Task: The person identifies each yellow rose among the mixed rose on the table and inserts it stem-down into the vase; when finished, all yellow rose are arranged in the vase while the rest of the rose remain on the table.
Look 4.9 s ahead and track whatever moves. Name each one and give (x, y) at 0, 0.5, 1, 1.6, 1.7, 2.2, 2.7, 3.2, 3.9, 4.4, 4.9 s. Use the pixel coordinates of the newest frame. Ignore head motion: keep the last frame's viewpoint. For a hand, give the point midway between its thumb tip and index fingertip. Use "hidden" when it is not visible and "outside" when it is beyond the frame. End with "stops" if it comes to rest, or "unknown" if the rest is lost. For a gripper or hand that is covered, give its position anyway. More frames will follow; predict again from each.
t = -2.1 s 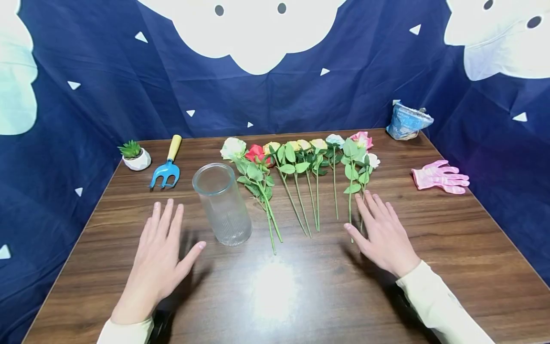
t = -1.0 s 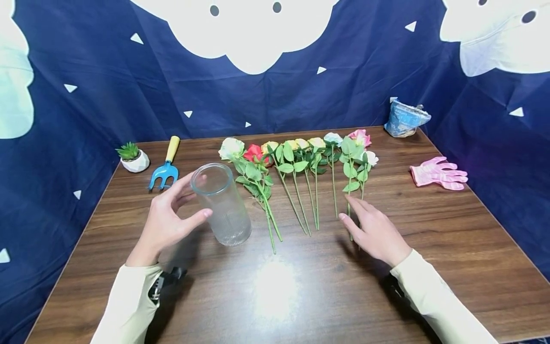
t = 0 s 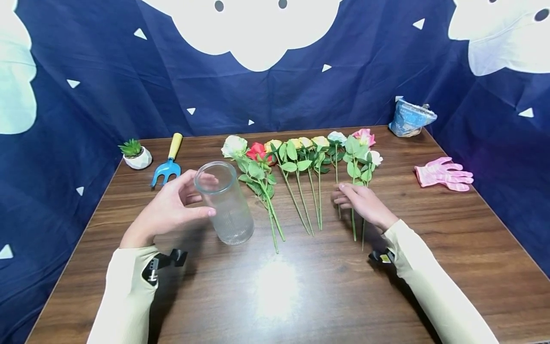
yellow rose: (320, 172) (320, 172) (320, 172) (320, 172) (320, 172) (320, 173) (322, 173) (325, 165) (335, 152) (354, 140) (371, 137)
right hand: (331, 186) (323, 176) (321, 177) (320, 178) (320, 179) (316, 187) (317, 186) (317, 183) (323, 173) (331, 164) (343, 156)

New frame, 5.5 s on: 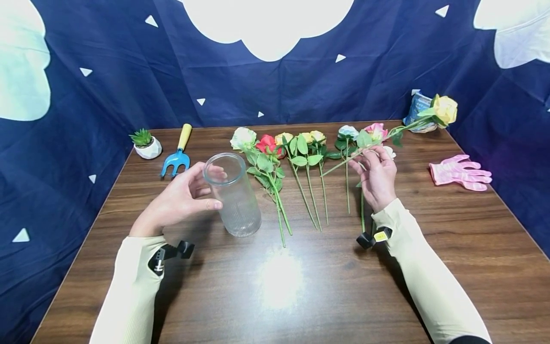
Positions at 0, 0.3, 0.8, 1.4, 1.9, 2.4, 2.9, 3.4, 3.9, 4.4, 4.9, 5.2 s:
yellow rose: (398, 131) (399, 125) (397, 123) (393, 124) (382, 112) (355, 94) (342, 78) (299, 78) (253, 78) (223, 88) (196, 103) (193, 108)
right hand: (359, 148) (360, 145) (355, 146) (351, 147) (340, 138) (315, 120) (301, 107) (258, 116) (231, 123) (214, 137) (203, 145) (204, 149)

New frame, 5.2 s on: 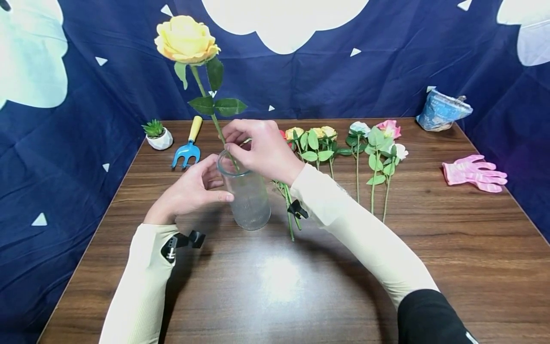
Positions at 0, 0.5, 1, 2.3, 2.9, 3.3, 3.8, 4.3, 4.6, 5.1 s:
yellow rose: (207, 100) (205, 101) (205, 101) (211, 142) stops
right hand: (218, 142) (217, 145) (216, 144) (326, 113) (356, 128) (351, 136) (341, 151) (334, 160) (331, 165) (328, 166)

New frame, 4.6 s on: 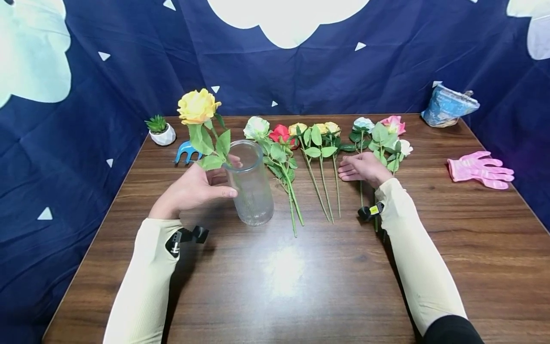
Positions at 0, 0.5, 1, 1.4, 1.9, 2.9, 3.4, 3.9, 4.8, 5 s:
yellow rose: (334, 159) (334, 159) (334, 160) (336, 159) (340, 154) (362, 135) (377, 120) (389, 114) (398, 113) (397, 112)
right hand: (334, 162) (332, 163) (327, 166) (329, 166) (333, 163) (350, 145) (361, 132) (371, 125) (377, 118) (375, 116)

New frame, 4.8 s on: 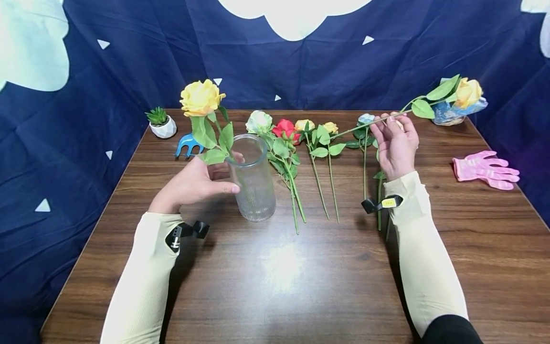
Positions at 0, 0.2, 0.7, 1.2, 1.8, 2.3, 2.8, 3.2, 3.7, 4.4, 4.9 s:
yellow rose: (407, 110) (406, 109) (403, 106) (400, 103) (396, 102) (393, 102) (387, 102) (386, 102) (384, 104) (382, 106) (377, 109)
right hand: (385, 115) (382, 112) (379, 110) (375, 107) (373, 108) (369, 108) (360, 110) (357, 111) (356, 112) (351, 113) (350, 114)

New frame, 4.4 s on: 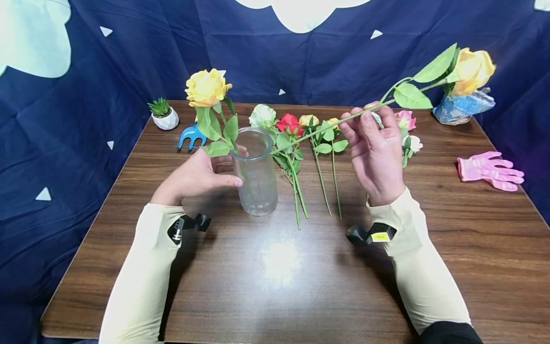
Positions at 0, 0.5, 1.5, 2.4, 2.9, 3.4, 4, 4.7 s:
yellow rose: (391, 101) (388, 105) (315, 77) (274, 82) (258, 91) (255, 93) (259, 143) (259, 143)
right hand: (359, 108) (358, 109) (282, 97) (252, 110) (244, 118) (243, 120) (257, 114) (361, 110)

